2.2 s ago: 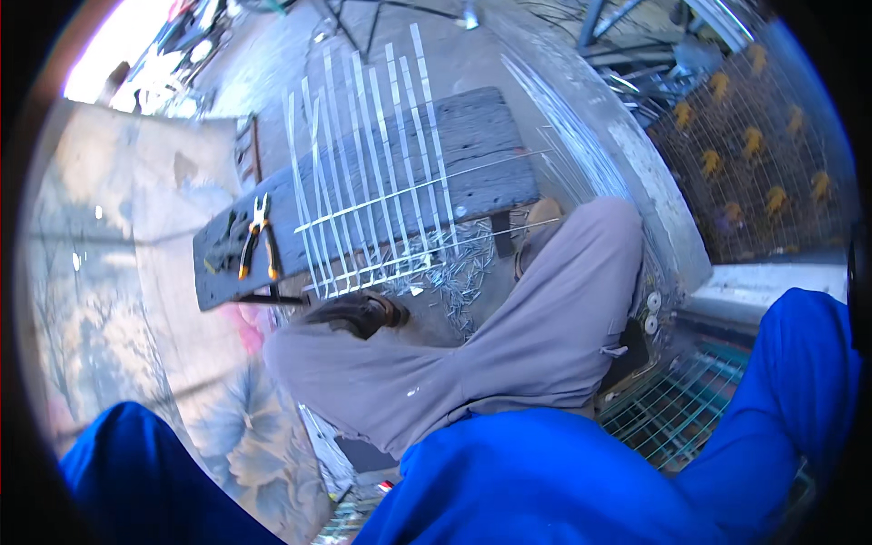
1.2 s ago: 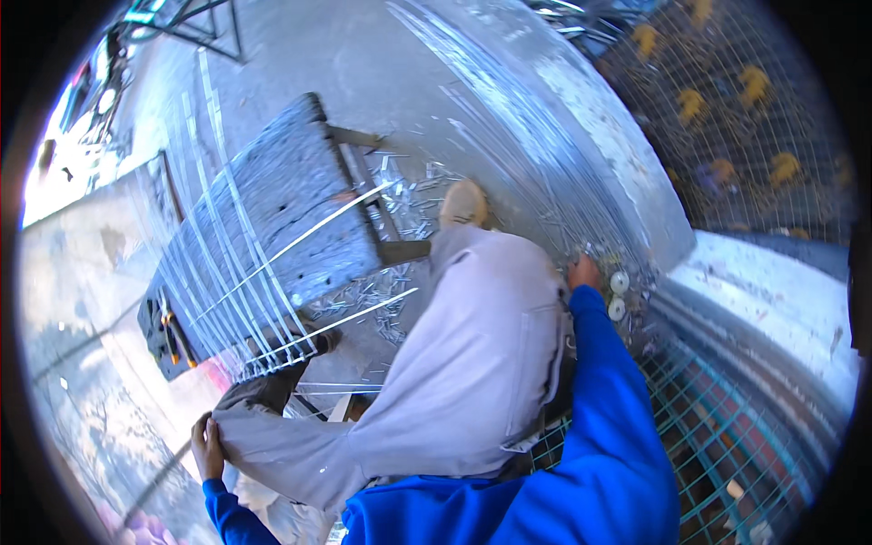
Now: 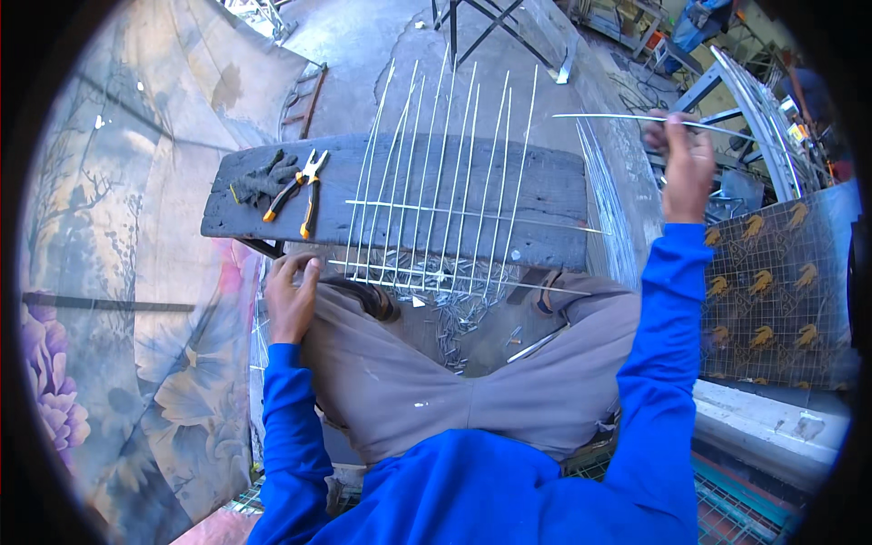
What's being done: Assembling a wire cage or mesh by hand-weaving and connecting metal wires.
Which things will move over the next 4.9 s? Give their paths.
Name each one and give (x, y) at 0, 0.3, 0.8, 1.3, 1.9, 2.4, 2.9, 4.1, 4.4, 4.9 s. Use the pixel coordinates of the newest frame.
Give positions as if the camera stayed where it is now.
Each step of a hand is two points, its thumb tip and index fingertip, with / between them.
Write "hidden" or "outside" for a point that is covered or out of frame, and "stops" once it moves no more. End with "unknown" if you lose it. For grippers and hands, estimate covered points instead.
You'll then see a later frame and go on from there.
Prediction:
woven metal wire grid: (433, 204) (433, 204) (428, 191) (411, 196) (406, 200) (410, 204) (417, 207) (424, 205) (430, 207) (431, 212)
long single metal wire: (668, 120) (660, 138) (671, 139) (653, 128) (640, 127) (625, 109) (613, 138) (589, 149) (580, 140) (580, 136)
left hand: (313, 262)/(311, 258) (481, 181)/(482, 177) (499, 136)/(494, 126) (487, 145)/(480, 131) (482, 146)/(477, 136) (485, 146)/(481, 137) (486, 136)/(486, 121) (487, 149)/(486, 134) (487, 137)/(488, 126) (481, 138)/(488, 124)
right hand: (673, 117)/(671, 115) (610, 134)/(610, 133) (598, 113)/(597, 115) (579, 117)/(583, 119) (568, 121)/(570, 123) (560, 118)/(563, 118) (568, 130)/(564, 131) (557, 141)/(550, 143) (557, 133)/(550, 140) (565, 125)/(556, 137)

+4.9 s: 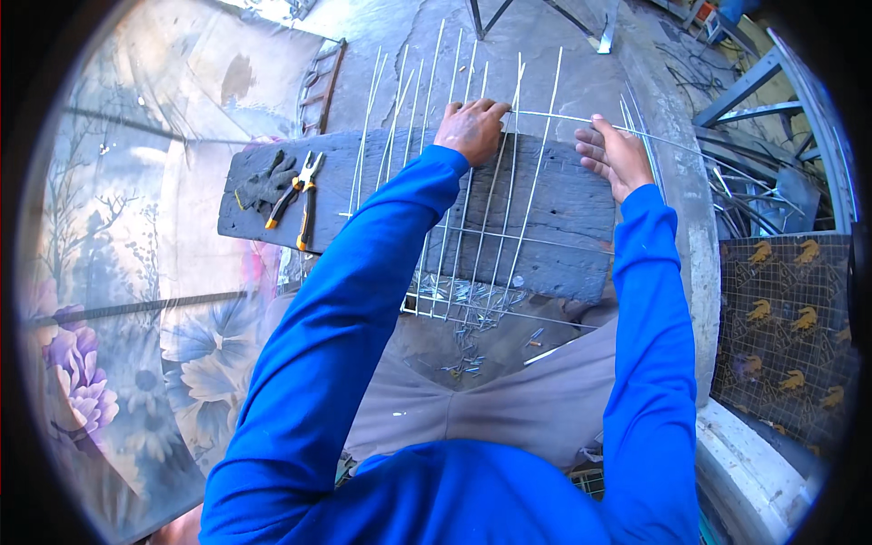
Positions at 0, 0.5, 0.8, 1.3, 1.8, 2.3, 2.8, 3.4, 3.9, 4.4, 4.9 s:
long single metal wire: (616, 128) (625, 136) (625, 133) (614, 126) (617, 129) (617, 130) (599, 131) (591, 139) (588, 136) (593, 121) (572, 121)
left hand: (495, 126)/(505, 108) (498, 125)/(505, 105) (490, 130)/(501, 102) (477, 123)/(457, 104) (512, 121)/(497, 104) (517, 134)/(505, 108) (516, 133)/(508, 108) (466, 122)/(461, 115) (466, 124)/(465, 121) (488, 125)/(472, 104) (489, 131)/(481, 109)
right hand: (597, 114)/(587, 126) (632, 144)/(633, 137) (635, 139)/(628, 132) (622, 129)/(611, 123) (625, 134)/(613, 126) (622, 138)/(613, 127) (604, 138)/(594, 128) (590, 143)/(587, 140) (587, 140)/(584, 138) (592, 124)/(588, 119) (575, 124)/(570, 123)

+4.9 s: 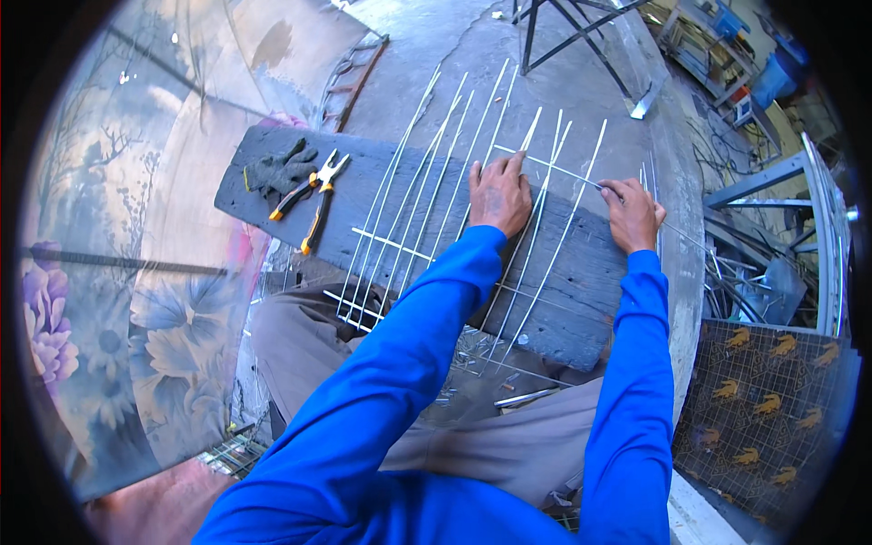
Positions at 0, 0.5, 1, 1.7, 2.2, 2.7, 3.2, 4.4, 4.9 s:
long single metal wire: (604, 188) (602, 182) (599, 184) (597, 183) (600, 180) (597, 187) (590, 184) (571, 171) (574, 169)
left hand: (523, 177)/(520, 151) (495, 117)/(496, 108) (477, 147)/(485, 130) (480, 151)/(481, 139) (488, 155)/(477, 151) (491, 156)/(482, 151) (474, 151)/(475, 143) (459, 118)/(468, 113) (458, 148)/(449, 133)
right hand: (606, 192)/(601, 189) (607, 188)/(604, 182) (604, 187)/(605, 185) (602, 186)/(600, 186) (605, 184)/(605, 183) (599, 189)/(599, 187) (592, 186)/(593, 189) (587, 175)/(594, 182) (589, 171)/(594, 177)

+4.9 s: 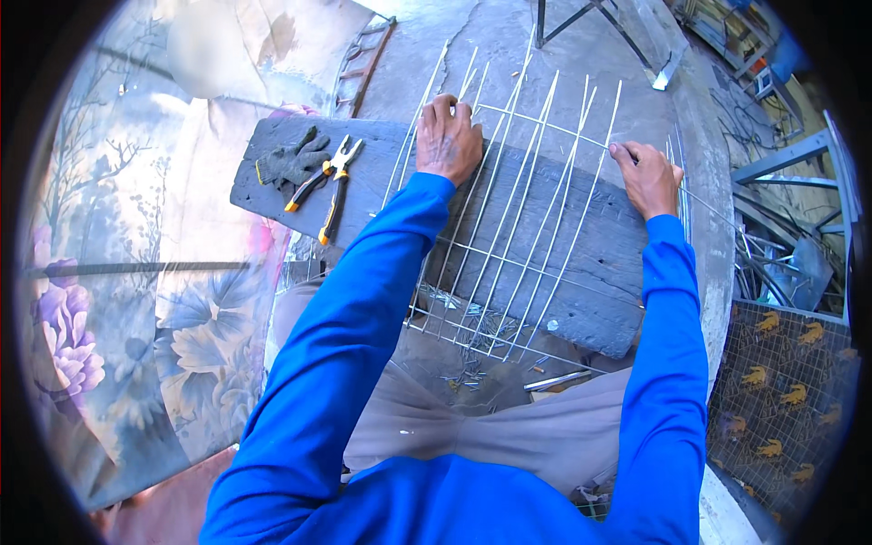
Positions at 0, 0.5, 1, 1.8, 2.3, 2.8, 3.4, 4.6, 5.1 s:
woven metal wire grid: (477, 228) (476, 225) (471, 224) (473, 224) (470, 224) (475, 225) (477, 226) (492, 227) (497, 228)
long single metal wire: (599, 144) (601, 145) (594, 149) (590, 147) (585, 142) (571, 131) (571, 134) (563, 126) (569, 126)
left hand: (476, 128)/(466, 112) (478, 126)/(469, 121) (464, 118)/(460, 111) (477, 125)/(474, 116) (477, 126)/(476, 116) (479, 126)/(478, 115) (435, 104)/(433, 98) (445, 116)/(445, 112) (444, 114)/(444, 111)
right hand: (615, 147)/(621, 153) (614, 150)/(621, 154) (610, 152)/(611, 158) (605, 150)/(608, 158) (599, 146)/(604, 153) (577, 137)/(588, 134) (585, 140)/(593, 141) (584, 122)/(589, 116) (613, 141)/(631, 151)

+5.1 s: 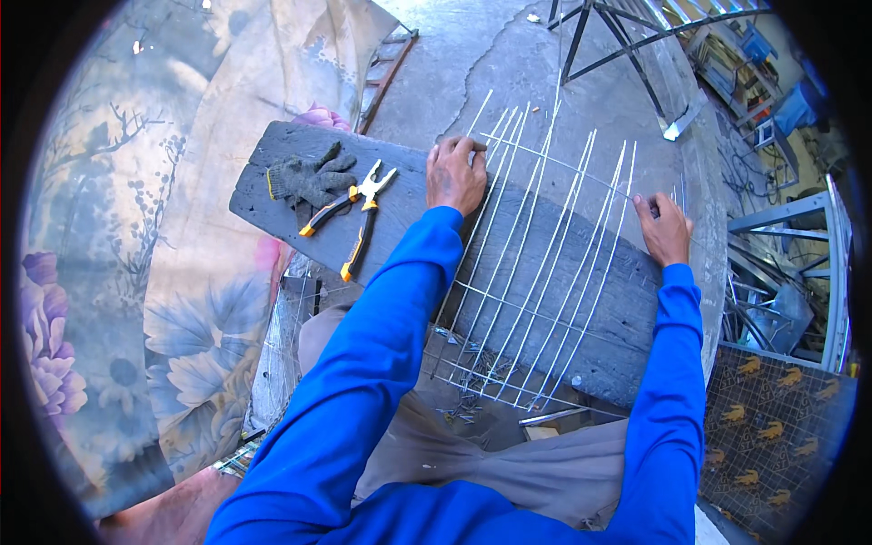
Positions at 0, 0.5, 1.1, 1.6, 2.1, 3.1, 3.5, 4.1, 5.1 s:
woven metal wire grid: (520, 277) (517, 277) (517, 277) (517, 276) (513, 280) (508, 271) (496, 269) stops
long single metal wire: (597, 180) (589, 177) (590, 177) (587, 176) (586, 176) (585, 172) (567, 166) (555, 178) (537, 212)
left hand: (482, 154)/(481, 150) (483, 155)/(483, 151) (481, 155)/(480, 149) (479, 155)/(480, 150) (479, 156)/(479, 150) (519, 338)/(527, 301) (460, 357)/(468, 358) (466, 345)/(479, 346) (469, 345)/(477, 345)
right hand: (638, 201)/(651, 211) (620, 193)/(634, 207) (625, 196)/(642, 213) (623, 195)/(637, 212) (612, 189)/(626, 203) (550, 162)/(550, 149) (525, 150)/(532, 142) (534, 159)/(533, 147) (522, 193)/(519, 179)

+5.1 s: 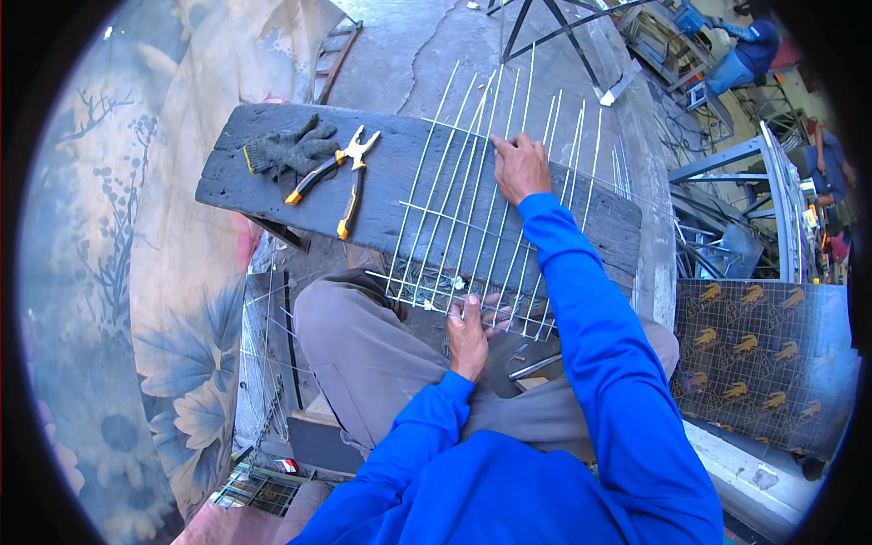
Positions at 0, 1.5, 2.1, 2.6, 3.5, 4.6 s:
woven metal wire grid: (485, 215) (499, 221) (499, 218) (513, 224) (518, 215) (514, 212)
long single metal wire: (534, 157) (568, 192) (565, 190) (603, 215) (603, 215) (575, 197)
left hand: (472, 295)/(475, 297) (473, 294)/(479, 294) (482, 291)/(486, 286) (498, 344)/(475, 357) (512, 281)/(487, 204) (506, 250)/(496, 213)
right hand: (498, 152)/(492, 140) (542, 185)/(531, 171) (547, 183)/(540, 171) (591, 323)/(595, 306) (551, 292)/(564, 263) (509, 317)/(530, 226)

